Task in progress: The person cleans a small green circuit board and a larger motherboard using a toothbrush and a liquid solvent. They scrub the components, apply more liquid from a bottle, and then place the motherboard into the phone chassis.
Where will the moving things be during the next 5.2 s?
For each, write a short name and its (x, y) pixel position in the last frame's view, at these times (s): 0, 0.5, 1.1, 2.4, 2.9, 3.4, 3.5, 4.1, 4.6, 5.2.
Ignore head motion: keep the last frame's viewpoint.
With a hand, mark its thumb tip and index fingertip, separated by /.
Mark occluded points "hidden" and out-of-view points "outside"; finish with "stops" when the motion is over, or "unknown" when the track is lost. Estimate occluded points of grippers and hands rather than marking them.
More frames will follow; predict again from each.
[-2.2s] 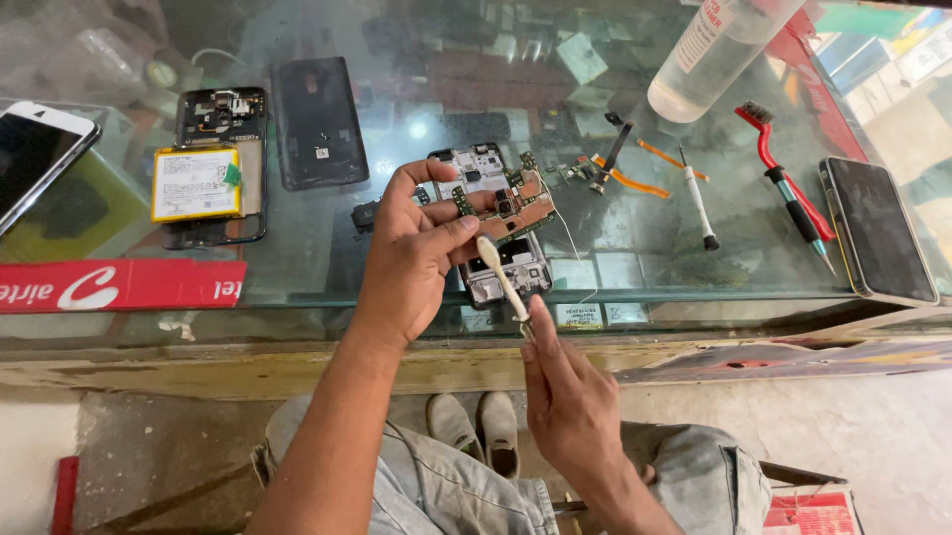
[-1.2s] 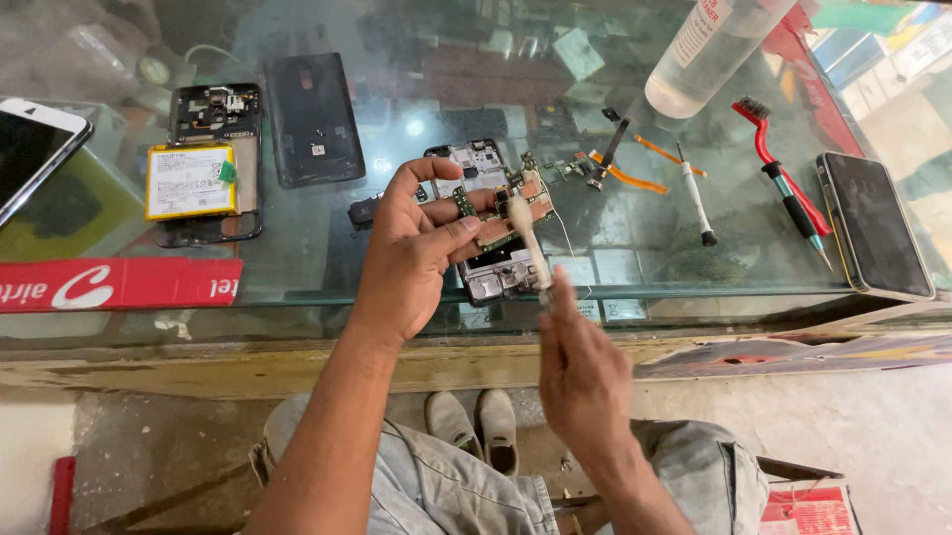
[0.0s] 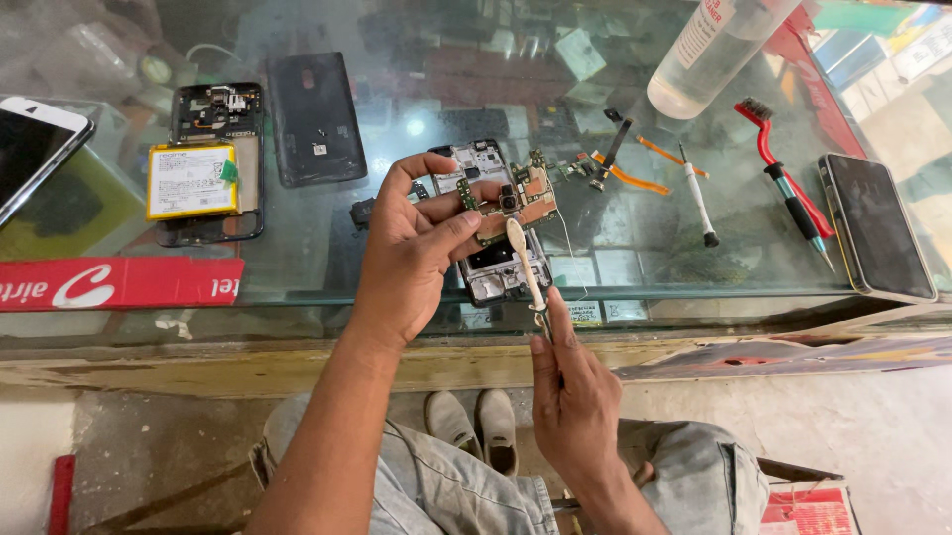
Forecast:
white toothbrush with blue bristles: (534, 290) (534, 290) (629, 133) (607, 126) (615, 125) (618, 125) (619, 124) (662, 134) (508, 284) (501, 264)
left hand: (472, 212)/(452, 166) (474, 213)/(456, 169) (475, 209)/(455, 171) (478, 206)/(459, 176) (488, 214)/(471, 163) (500, 237)/(488, 161) (500, 239)/(486, 160) (485, 242)/(476, 164) (475, 236)/(467, 162) (475, 229)/(467, 160)
right hand: (538, 340)/(556, 290) (540, 342)/(558, 289) (545, 206)/(596, 202) (526, 204)/(576, 180) (534, 196)/(580, 181) (532, 204)/(588, 185) (532, 205)/(589, 185) (678, 158)/(625, 177) (516, 322)/(523, 269) (508, 309)/(508, 256)

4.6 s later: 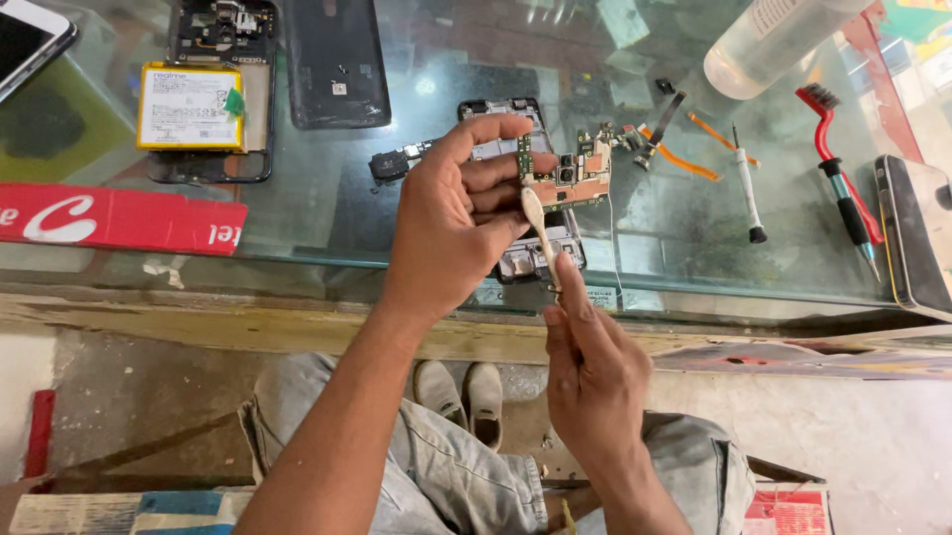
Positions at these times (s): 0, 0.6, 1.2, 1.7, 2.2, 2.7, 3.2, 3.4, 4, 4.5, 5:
white toothbrush with blue bristles: (552, 267) (546, 244) (538, 235) (537, 226) (527, 212) (537, 211) (537, 225) (540, 258) (581, 253) (599, 244) (590, 251)
left hand: (524, 211)/(526, 125) (524, 203)/(527, 123) (521, 204)/(520, 125) (521, 205)/(517, 127) (519, 206)/(512, 127) (522, 206)/(513, 128) (521, 209)/(513, 128) (522, 210)/(520, 133) (524, 208)/(515, 125) stops
right hand: (554, 309)/(572, 252) (547, 295)/(557, 236) (541, 288)/(553, 231) (539, 283)/(550, 222) (534, 270)/(549, 209) (538, 268)/(554, 206) (535, 284)/(551, 223) (537, 301)/(554, 241) (564, 306)/(585, 253) (572, 309)/(593, 262) (571, 308)/(593, 262)

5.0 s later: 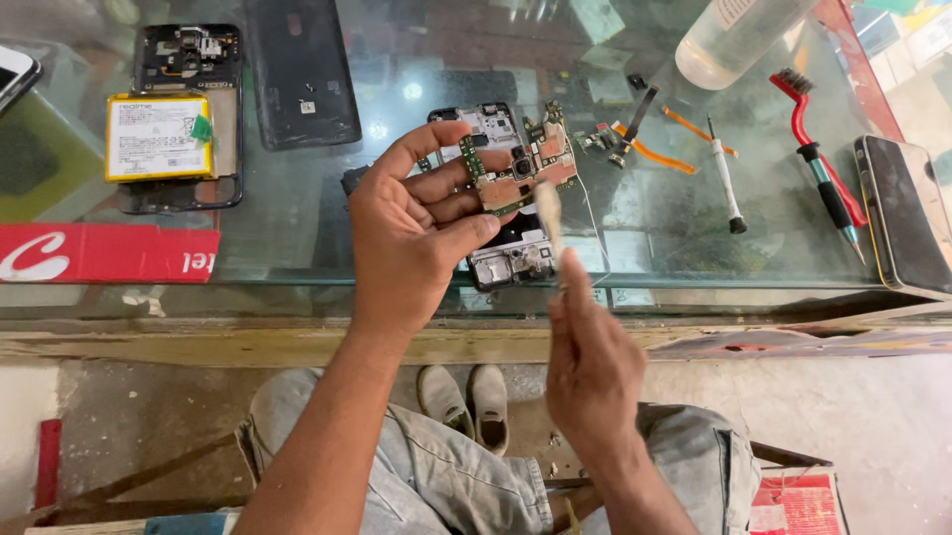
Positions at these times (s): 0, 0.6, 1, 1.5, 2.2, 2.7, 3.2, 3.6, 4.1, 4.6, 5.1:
green phone motherboard with copper shielding: (522, 172) (522, 172) (529, 174) (524, 180) (523, 181) (528, 182) (526, 185) (522, 188) (523, 187) (527, 192) (527, 194)
white toothbrush with blue bristles: (559, 253) (583, 230) (542, 240) (568, 216) (558, 212) (583, 190) (577, 198) (569, 182) (572, 178) (572, 196) (570, 220)
left hand: (488, 217)/(464, 131) (493, 216)/(470, 136) (492, 219)/(469, 135) (491, 221)/(468, 139) (495, 225)/(465, 143) (496, 226)/(468, 148) (494, 226)/(466, 148) (498, 228)/(470, 152) stops
right hand: (546, 310)/(562, 263) (558, 290)/(578, 238) (555, 290)/(568, 234) (555, 277)/(568, 221) (568, 263)/(587, 203) (570, 249)/(591, 191) (572, 261)/(594, 200) (569, 256)/(592, 196) (569, 249)/(593, 185) (566, 261)/(591, 199) (561, 278)/(585, 218)

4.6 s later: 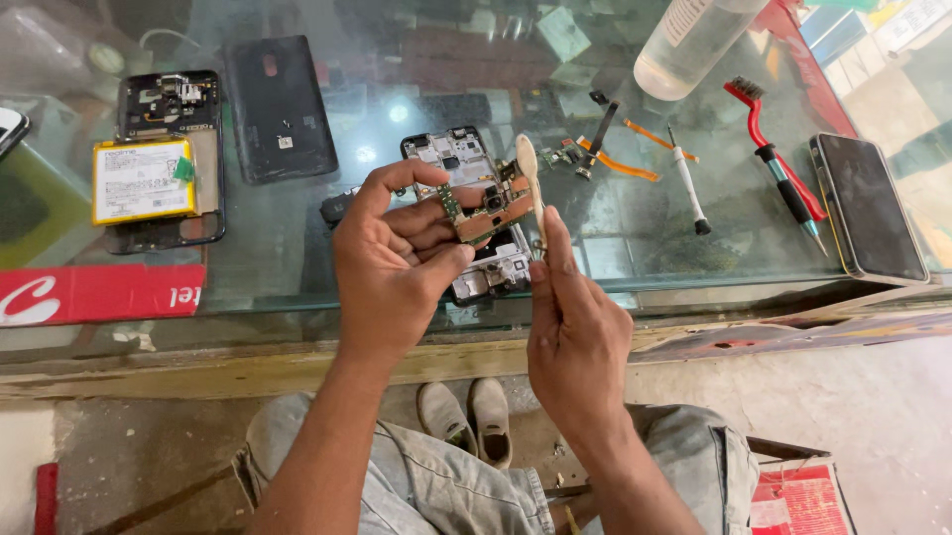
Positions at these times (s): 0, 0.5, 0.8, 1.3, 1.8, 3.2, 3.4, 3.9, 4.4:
white toothbrush with blue bristles: (538, 210) (537, 232) (558, 258) (533, 244) (486, 277) (493, 274) (491, 277) (498, 280) (488, 261)
right hand: (538, 271)/(555, 211) (534, 287)/(551, 230) (546, 314)/(561, 261) (530, 302)/(544, 248) (510, 317)/(512, 260) (511, 323)/(508, 267) (511, 326)/(505, 269) (512, 327)/(508, 269) (506, 320)/(504, 262)

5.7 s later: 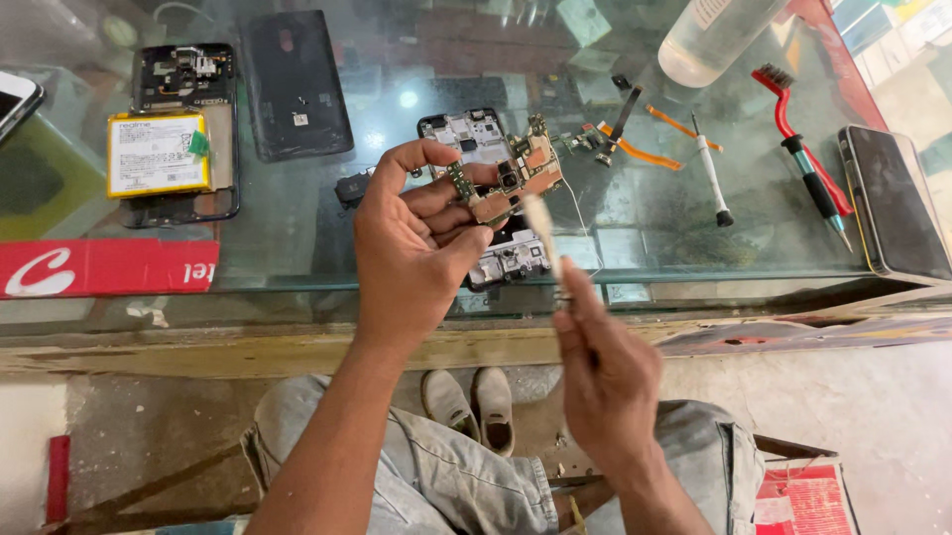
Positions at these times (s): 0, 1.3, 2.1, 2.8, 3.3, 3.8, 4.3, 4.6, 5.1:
green phone motherboard with copper shielding: (507, 184) (458, 189) (490, 205) (489, 216) (485, 220) (484, 217) stops
white toothbrush with blue bristles: (553, 263) (571, 255) (500, 272) (499, 253) (490, 285) (474, 266) (485, 284) (525, 262) (518, 277)
left hand: (482, 228)/(452, 160) (391, 166)/(471, 139) (424, 160)/(507, 159) (422, 173)/(509, 150) (419, 174)/(505, 154) (418, 175)/(504, 170) (410, 171)/(489, 164) stops
right hand: (564, 317)/(580, 263) (575, 309)/(582, 251) (514, 336)/(518, 275) (511, 331)/(512, 265) (505, 343)/(505, 279) (501, 341)/(497, 277) (518, 336)/(522, 281) (525, 325)/(526, 273) (530, 340)/(531, 286)

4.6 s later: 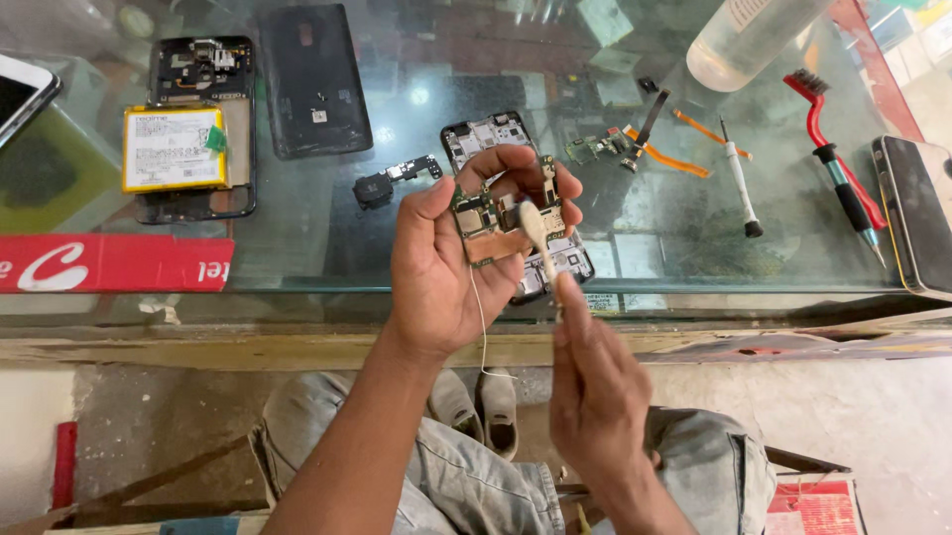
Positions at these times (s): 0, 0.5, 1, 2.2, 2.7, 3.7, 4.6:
green phone motherboard with copper shielding: (507, 223) (509, 222) (510, 222) (515, 229) (510, 234) (415, 199) (550, 134)
white toothbrush with blue bristles: (550, 272) (539, 286) (534, 299) (506, 271) (573, 249) (673, 210) (704, 257)
left hand: (441, 174)/(522, 174) (443, 176)/(523, 178) (446, 177)/(522, 177) (443, 180)/(525, 179) (444, 181)/(542, 166) (330, 148)/(427, 115) (602, 90)/(520, 131)
right hand: (548, 336)/(553, 284) (549, 349)/(553, 296) (566, 345)/(568, 298) (530, 331)/(527, 267) (574, 305)/(588, 244) (690, 247)/(694, 223) (589, 189)/(635, 126)

